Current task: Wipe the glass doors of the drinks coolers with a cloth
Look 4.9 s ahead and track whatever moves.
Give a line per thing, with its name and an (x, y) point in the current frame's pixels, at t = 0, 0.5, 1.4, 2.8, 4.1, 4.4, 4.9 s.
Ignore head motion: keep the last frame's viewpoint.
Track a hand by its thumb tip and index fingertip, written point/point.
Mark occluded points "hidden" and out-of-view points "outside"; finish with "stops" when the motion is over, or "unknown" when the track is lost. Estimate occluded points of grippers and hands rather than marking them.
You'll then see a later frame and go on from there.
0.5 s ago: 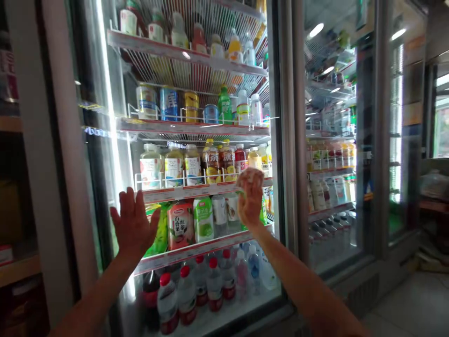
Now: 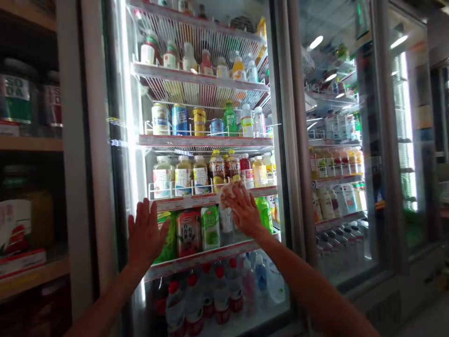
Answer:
pale pink cleaning cloth: (232, 195) (224, 183) (203, 178) (217, 155) (154, 156) (248, 141) (254, 163)
left hand: (168, 220)/(155, 202) (162, 201)/(152, 181) (164, 191)/(154, 172) (151, 176)/(139, 156) (133, 169)/(119, 151) (151, 171)/(139, 152) (189, 173)/(181, 153)
right hand: (234, 207)/(229, 192) (217, 197)/(216, 181) (214, 182)/(211, 168) (217, 163)/(215, 150) (161, 170)/(153, 159) (233, 150)/(233, 138) (255, 173)/(253, 161)

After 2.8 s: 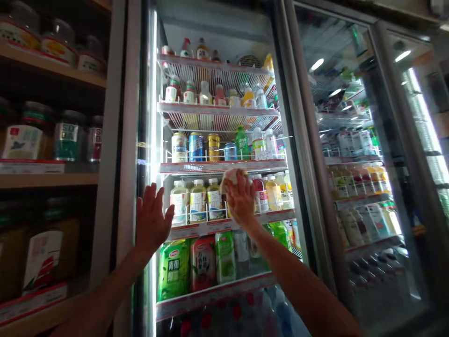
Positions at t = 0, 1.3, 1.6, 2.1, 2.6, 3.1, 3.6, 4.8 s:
pale pink cleaning cloth: (234, 182) (176, 185) (264, 167) (271, 188) (294, 234) (275, 219) (251, 221) (196, 251)
left hand: (173, 206)/(164, 187) (157, 200)/(146, 183) (173, 201)/(163, 183) (208, 201)/(201, 182) (224, 229)/(221, 210) (225, 245)/(223, 226) (212, 253)/(209, 234) (174, 256)/(164, 238)
right hand: (235, 189)/(232, 176) (182, 199)/(175, 188) (250, 176)/(249, 164) (272, 198)/(270, 186) (292, 234)/(291, 219) (265, 234)/(262, 219) (250, 236)/(247, 219) (204, 257)/(196, 242)

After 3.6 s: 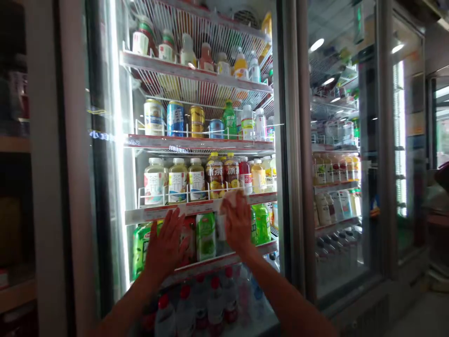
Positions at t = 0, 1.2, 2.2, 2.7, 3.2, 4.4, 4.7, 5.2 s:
pale pink cleaning cloth: (233, 202) (172, 233) (231, 203) (276, 239) (263, 233) (124, 243) (172, 237) (218, 257)
left hand: (190, 235)/(187, 215) (145, 238)/(131, 220) (176, 248)/(171, 228) (224, 249)/(223, 229) (216, 258)/(215, 238) (98, 306)/(85, 283) (119, 294)/(107, 273) (180, 268)/(176, 248)
right hand: (232, 217)/(229, 201) (180, 239)/(172, 223) (226, 228)/(222, 213) (273, 239)/(272, 224) (259, 245)/(257, 229) (129, 283)/(112, 265) (167, 273)/(157, 259) (217, 265)/(210, 250)

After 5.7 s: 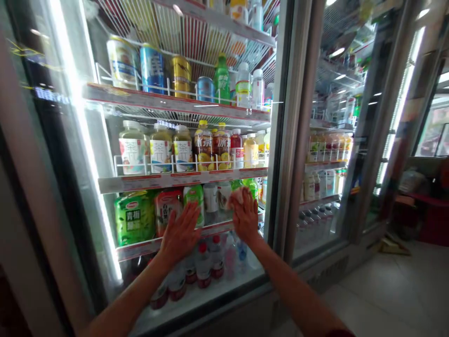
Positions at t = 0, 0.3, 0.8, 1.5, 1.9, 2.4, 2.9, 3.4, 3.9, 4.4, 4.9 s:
pale pink cleaning cloth: (239, 198) (252, 206) (273, 171) (245, 158) (229, 147) (150, 153) (192, 155) (149, 106) (210, 118) (265, 144) (261, 141)
left hand: (202, 227)/(202, 209) (208, 220)/(208, 202) (203, 205)/(204, 186) (167, 185)/(157, 161) (131, 188)/(115, 161) (169, 167)/(162, 143) (183, 153)/(193, 141) (167, 127)/(174, 109) (216, 129)/(221, 113) (267, 143)/(275, 134) (266, 160)/(275, 150)
right hand: (234, 214)/(231, 201) (248, 211)/(247, 197) (263, 188)/(266, 174) (228, 176)/(226, 159) (209, 167)/(209, 149) (198, 177)/(190, 159) (236, 161)/(237, 145) (244, 163)/(246, 144) (261, 159)/(263, 141) (285, 159)/(291, 140) (290, 162)/(298, 143)

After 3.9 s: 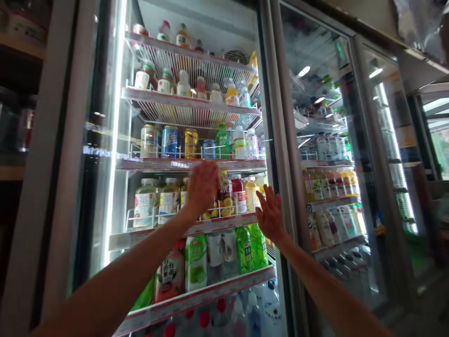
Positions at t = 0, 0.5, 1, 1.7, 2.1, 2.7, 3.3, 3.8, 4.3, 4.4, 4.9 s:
pale pink cleaning cloth: (210, 176) (262, 191) (257, 189) (207, 196) (160, 206) (139, 237) (184, 257) (213, 220) (257, 255) (261, 242) (264, 242)
left hand: (215, 184)/(219, 171) (263, 190)/(269, 181) (264, 206)/(272, 196) (213, 220)/(223, 206) (169, 231)/(182, 217) (139, 264)/(156, 248) (179, 266)/(194, 254) (216, 244)/(227, 229) (258, 257)/(268, 245) (264, 252)/(273, 240) (269, 266)/(278, 253)
right hand: (258, 207)/(257, 191) (282, 204)/(283, 187) (287, 208)/(290, 191) (252, 216)/(252, 198) (221, 223)/(219, 204) (202, 239)/(196, 221) (226, 254)/(223, 234) (259, 255)/(259, 236) (285, 257)/(287, 237) (290, 256)/(292, 237) (293, 255)/(294, 235)

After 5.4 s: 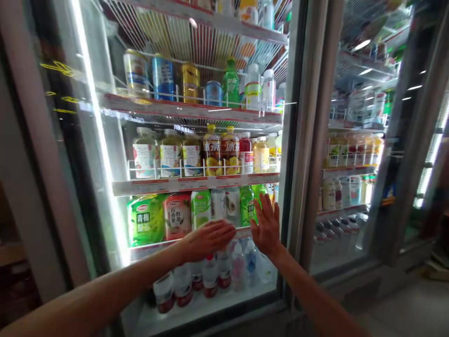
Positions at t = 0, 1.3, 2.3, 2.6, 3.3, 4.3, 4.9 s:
pale pink cleaning cloth: (224, 233) (144, 190) (122, 88) (158, 96) (226, 107) (279, 130) (271, 154)
left hand: (219, 235)/(234, 227) (140, 193)/(149, 179) (136, 107)/(132, 81) (178, 125)/(183, 105) (236, 132)/(245, 115) (285, 149)/(295, 141) (261, 166)/(272, 147)
right hand: (253, 218)/(256, 199) (218, 205)/(216, 186) (221, 159)/(221, 135) (236, 153)/(238, 129) (276, 148)/(282, 125) (312, 152)/(323, 128) (279, 164)/(280, 141)

